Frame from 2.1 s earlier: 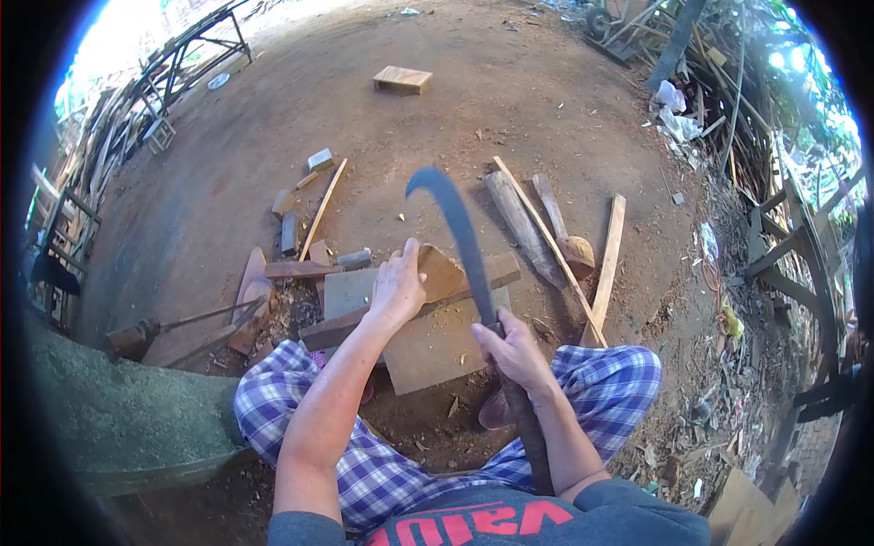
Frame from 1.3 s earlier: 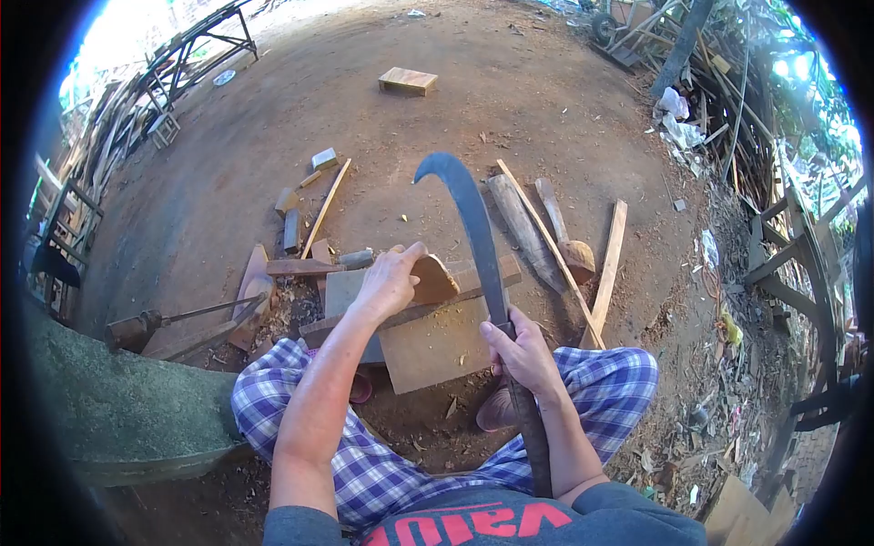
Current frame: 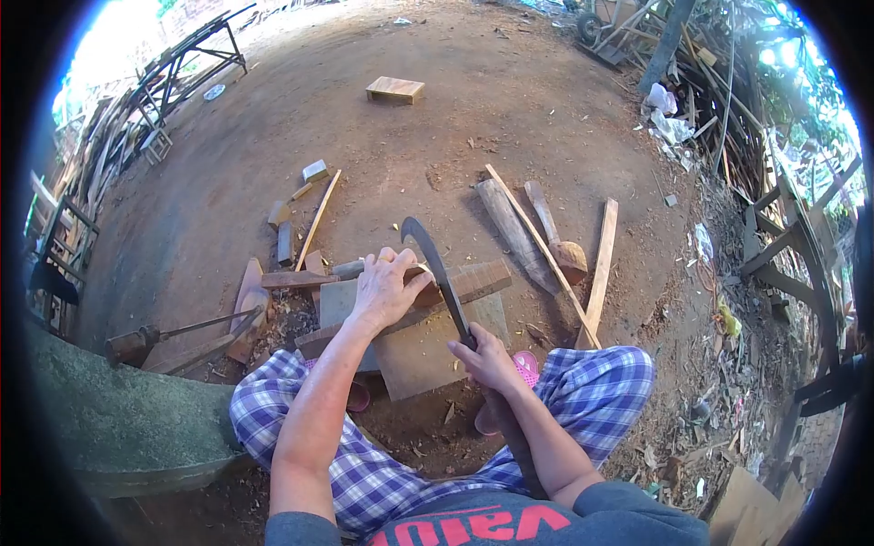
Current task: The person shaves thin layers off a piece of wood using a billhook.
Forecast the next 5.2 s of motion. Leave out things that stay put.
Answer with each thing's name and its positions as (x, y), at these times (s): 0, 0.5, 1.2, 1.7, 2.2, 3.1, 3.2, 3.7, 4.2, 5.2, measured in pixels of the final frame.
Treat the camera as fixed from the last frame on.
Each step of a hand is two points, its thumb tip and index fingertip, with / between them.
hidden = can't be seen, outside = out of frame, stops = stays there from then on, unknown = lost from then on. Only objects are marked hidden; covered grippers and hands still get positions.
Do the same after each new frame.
billhook with curved blade and long dark handle: (467, 340) (469, 323) (469, 330) (462, 337) (461, 332) (463, 329) (459, 328) stops
small flat piece of wood with rounded top: (423, 287) (422, 288) (423, 283) (412, 285) (411, 280) stops
left hand: (424, 281)/(413, 264) (409, 289)/(407, 265) (411, 288)/(409, 266) (403, 291)/(393, 264) (401, 285)/(392, 261) (404, 287)/(396, 262) (403, 287)/(395, 262) (402, 287)/(393, 262) stops

